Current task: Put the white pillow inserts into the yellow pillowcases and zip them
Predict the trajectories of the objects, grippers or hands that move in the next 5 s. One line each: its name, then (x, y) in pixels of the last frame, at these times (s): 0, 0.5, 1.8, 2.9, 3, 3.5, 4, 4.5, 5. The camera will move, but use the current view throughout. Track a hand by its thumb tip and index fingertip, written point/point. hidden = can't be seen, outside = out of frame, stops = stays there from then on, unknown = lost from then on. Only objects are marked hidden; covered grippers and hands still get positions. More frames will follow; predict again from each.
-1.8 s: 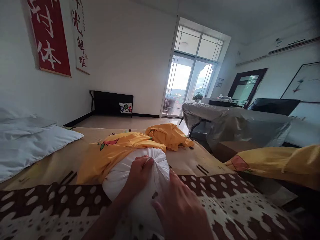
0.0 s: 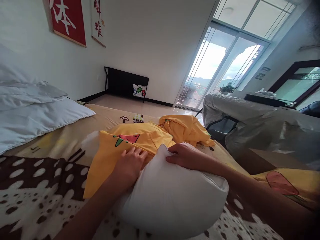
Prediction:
white pillow insert: (170, 195) (171, 208) (153, 203) (175, 203) (174, 198) (176, 188) (172, 191) (185, 200) (192, 184)
yellow pillowcase with carrot print: (125, 148) (126, 149) (127, 147) (130, 147) (130, 146) (133, 149) (135, 144) (140, 147) (137, 153)
left hand: (145, 163)/(145, 159) (147, 168)/(147, 159) (147, 157)/(144, 162) (147, 157)/(144, 156) (144, 156)/(142, 154) (151, 162)/(155, 159) (125, 175)/(120, 173) (140, 176)/(140, 170) (150, 185)/(150, 182)
right hand: (168, 159)/(178, 162) (168, 169)/(176, 174) (148, 167)/(148, 168) (164, 203)/(164, 175) (158, 187)/(158, 163) (155, 175)/(153, 170) (166, 166)/(164, 156) (177, 197)/(178, 179) (138, 203)/(135, 182)

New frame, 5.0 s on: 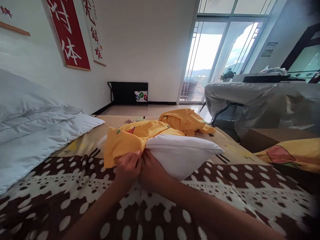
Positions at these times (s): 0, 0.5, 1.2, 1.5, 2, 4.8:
white pillow insert: (175, 155) (180, 148) (191, 146) (199, 143) (188, 148) (141, 196)
yellow pillowcase with carrot print: (133, 139) (149, 124) (152, 122) (158, 124) (152, 132) (112, 155)
left hand: (140, 154)/(142, 154) (144, 144)/(147, 139) (152, 140)/(156, 143) (163, 149)/(165, 151) (153, 159)/(152, 161) (142, 158)/(145, 157)
right hand: (137, 169)/(134, 158) (163, 149)/(170, 133) (162, 156)/(161, 141) (168, 144)/(169, 143) (187, 154)/(199, 138) (152, 185)/(146, 173)

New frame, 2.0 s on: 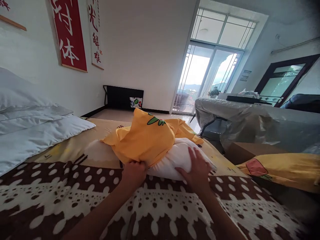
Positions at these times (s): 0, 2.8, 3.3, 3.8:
white pillow insert: (178, 159) (130, 210) (123, 197) (122, 206)
yellow pillowcase with carrot print: (144, 140) (100, 163) (104, 155) (107, 155)
left hand: (143, 168)/(142, 170) (132, 167)/(136, 166) (110, 169)/(101, 181) (102, 198)/(110, 188)
right hand: (177, 164)/(188, 149) (142, 198)/(137, 184) (114, 173)/(112, 167) (127, 182)/(125, 171)

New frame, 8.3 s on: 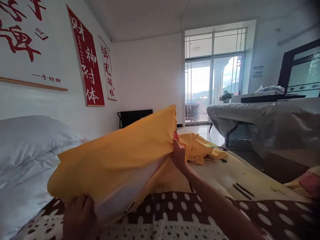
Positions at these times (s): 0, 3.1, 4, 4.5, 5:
white pillow insert: (125, 187) (159, 236) (140, 181) (145, 162) (120, 166)
yellow pillowcase with carrot print: (120, 159) (151, 184) (147, 189) (152, 187) (153, 182)
left hand: (91, 200)/(94, 203) (100, 163)/(99, 160) (115, 161)/(116, 158) (138, 179)/(138, 171) (143, 159)/(141, 167)
right hand: (172, 150)/(169, 143) (209, 129)/(212, 134) (168, 159)/(167, 154) (160, 169)/(162, 171) (157, 157)/(158, 159)

